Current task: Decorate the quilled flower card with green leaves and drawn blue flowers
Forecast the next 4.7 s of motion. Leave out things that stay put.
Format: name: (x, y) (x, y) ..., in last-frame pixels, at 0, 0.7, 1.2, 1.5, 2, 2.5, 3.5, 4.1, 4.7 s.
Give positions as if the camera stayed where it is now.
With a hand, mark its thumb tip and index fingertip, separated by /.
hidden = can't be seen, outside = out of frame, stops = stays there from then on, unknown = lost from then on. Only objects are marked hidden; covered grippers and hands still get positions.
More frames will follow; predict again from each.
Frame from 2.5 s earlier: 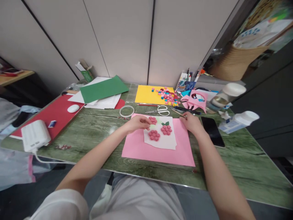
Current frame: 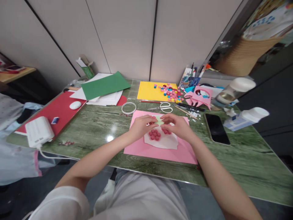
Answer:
left hand: (158, 126)/(158, 122) (158, 125)/(158, 123) (157, 126)/(157, 126) (158, 125)/(156, 127) (156, 123)/(157, 124) (158, 124)/(156, 125) (159, 123)/(157, 124) (156, 119)/(157, 124) (157, 121)/(156, 124)
right hand: (162, 126)/(161, 121) (161, 125)/(160, 125) (160, 126)/(161, 127) (161, 125)/(162, 127) (163, 123)/(164, 125) (161, 125)/(163, 126) (160, 126)/(161, 126) (161, 123)/(162, 124) (160, 124)/(162, 127)

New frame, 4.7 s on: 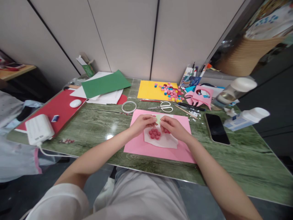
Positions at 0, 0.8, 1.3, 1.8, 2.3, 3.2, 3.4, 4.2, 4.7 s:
light green paper leaf: (158, 120) (154, 118) (154, 108) (174, 81) (181, 89) (154, 61) (154, 62) (156, 65) (156, 64)
white-handled scissors: (162, 108) (162, 108) (161, 106) (220, 71) hidden (175, 97) (175, 96) hidden hidden
left hand: (157, 120)/(156, 123) (155, 119)/(154, 121) (154, 109)/(153, 111) (171, 84)/(168, 89) (178, 92)/(174, 96) (155, 63)/(149, 73) (154, 64)/(148, 74) (155, 67)/(150, 77) (155, 67)/(151, 77)
right hand: (161, 123)/(162, 126) (169, 107)/(168, 105) (168, 108)/(167, 107) (183, 91)/(183, 92) (181, 93)/(181, 98) (163, 115)/(172, 121) (164, 116)/(173, 121) (169, 115)/(173, 123) (169, 115)/(173, 124)

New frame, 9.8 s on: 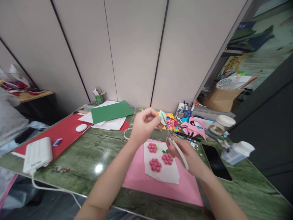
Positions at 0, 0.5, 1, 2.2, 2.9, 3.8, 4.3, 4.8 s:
light green paper leaf: (163, 117) (162, 117) (162, 119) (162, 120) stops
white-handled scissors: (170, 137) (169, 137) (168, 138) (169, 138) (169, 138) (169, 138) (171, 136) (175, 130)
right hand: (168, 144)/(173, 154) (168, 144)/(173, 153) (167, 144)/(172, 154) (168, 145)/(172, 154) (168, 144)/(172, 154) (167, 145)/(173, 154) (172, 141)/(173, 152) (180, 125)/(175, 142)

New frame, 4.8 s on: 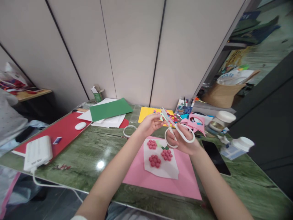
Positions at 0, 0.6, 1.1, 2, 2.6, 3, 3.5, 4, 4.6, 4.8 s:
light green paper leaf: (161, 119) (163, 122) (159, 143) (171, 155) (170, 153) (168, 155) stops
white-handled scissors: (174, 126) (173, 129) (183, 142) (188, 149) stops
thin white tape roll: (130, 131) (130, 131) (130, 131) (130, 131) (130, 131) (130, 130) (157, 135) (161, 140) stops
left hand: (161, 116)/(160, 116) (164, 120)/(160, 119) (159, 145)/(158, 141) (171, 157)/(171, 152) (143, 139)/(146, 137) (135, 134)/(136, 133) (155, 143)/(158, 139) (163, 149)/(165, 144) stops
right hand: (179, 122)/(174, 139) (174, 122)/(171, 137) (183, 144)/(188, 148) (172, 155)/(171, 156) (171, 153)/(171, 154) (175, 148)/(173, 147) (175, 144)/(173, 142) (169, 148)/(166, 143) (170, 149)/(168, 148) (170, 149)/(167, 144)

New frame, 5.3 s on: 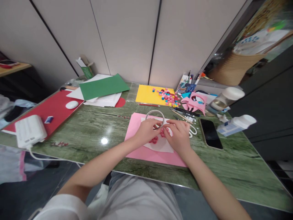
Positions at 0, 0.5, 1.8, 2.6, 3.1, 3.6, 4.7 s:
thin white tape roll: (155, 119) (156, 119) (156, 126) (158, 115) (156, 115) stops
right hand: (166, 128)/(165, 127) (166, 126)/(167, 127) (169, 127)/(174, 114) stops

